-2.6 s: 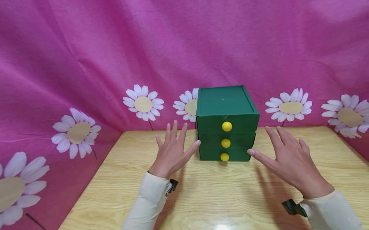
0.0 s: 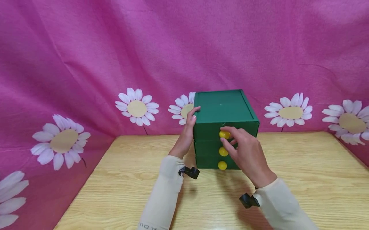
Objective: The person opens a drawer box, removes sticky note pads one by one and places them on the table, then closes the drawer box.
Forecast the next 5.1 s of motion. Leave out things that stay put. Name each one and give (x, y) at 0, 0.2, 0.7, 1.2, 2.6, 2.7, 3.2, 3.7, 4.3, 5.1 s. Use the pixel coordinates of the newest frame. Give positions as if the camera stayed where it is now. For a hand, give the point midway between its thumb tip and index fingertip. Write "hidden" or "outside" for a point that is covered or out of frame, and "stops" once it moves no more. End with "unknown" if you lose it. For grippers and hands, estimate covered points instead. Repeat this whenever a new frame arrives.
green plastic drawer with yellow knob: (225, 130) (225, 130) (226, 131) (225, 132) (226, 136) (227, 137) (227, 138) (229, 140) (229, 141) (230, 145)
right hand: (221, 135) (222, 135) (223, 135) (223, 136) (223, 144) (224, 145) (225, 147) (226, 150) (226, 153) (227, 157)

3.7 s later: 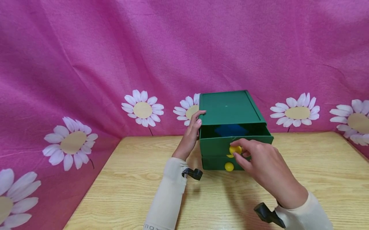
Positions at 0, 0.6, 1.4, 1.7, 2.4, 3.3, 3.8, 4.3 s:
green plastic drawer with yellow knob: (235, 141) (235, 142) (236, 146) (236, 148) (237, 151) (237, 156) (237, 160) (238, 161)
right hand: (231, 151) (232, 154) (234, 158) (234, 161) (236, 165) (236, 173) (237, 177) (237, 178)

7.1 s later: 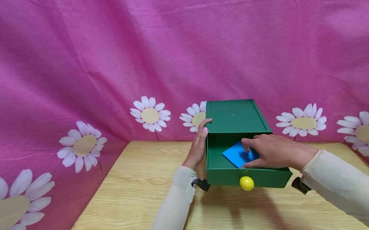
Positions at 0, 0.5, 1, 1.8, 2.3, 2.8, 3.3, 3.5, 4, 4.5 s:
blue sticky note pad: (241, 155) (241, 155) (239, 153) (239, 155) (239, 155) (239, 150) (244, 149) (247, 149) (261, 148) (276, 147)
right hand: (244, 159) (243, 161) (243, 159) (241, 157) (240, 157) (242, 154) (248, 155) (252, 155) (265, 155) (278, 154)

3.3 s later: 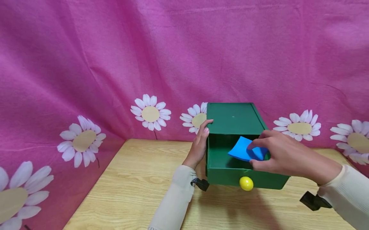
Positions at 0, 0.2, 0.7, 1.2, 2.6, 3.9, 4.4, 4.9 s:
blue sticky note pad: (247, 149) (250, 149) (264, 148) (277, 149) (310, 157) (317, 167) (317, 173) (319, 176)
right hand: (248, 156) (252, 155) (265, 156) (277, 156) (306, 161) (315, 169) (316, 173) (316, 177)

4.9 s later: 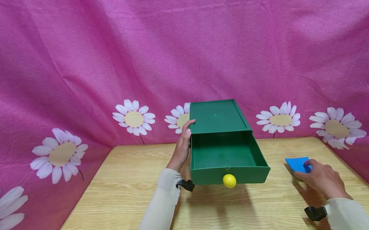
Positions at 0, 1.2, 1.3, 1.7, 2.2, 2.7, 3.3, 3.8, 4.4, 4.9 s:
right hand: (298, 167) (295, 173) (294, 173) (294, 173) (294, 174) (295, 174) (291, 162) (283, 153) (280, 148) (277, 152)

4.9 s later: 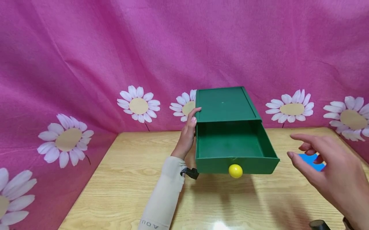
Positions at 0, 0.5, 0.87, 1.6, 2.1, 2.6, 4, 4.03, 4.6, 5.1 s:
green plastic drawer with yellow knob: (234, 158) (234, 158) (234, 158) (234, 158) (233, 159) (234, 159) (233, 154) (233, 154) (232, 148) (231, 144)
right hand: (288, 145) (268, 159) (254, 170) (238, 175) (234, 176) (233, 173) (232, 168) (232, 168) (231, 160) (230, 156)

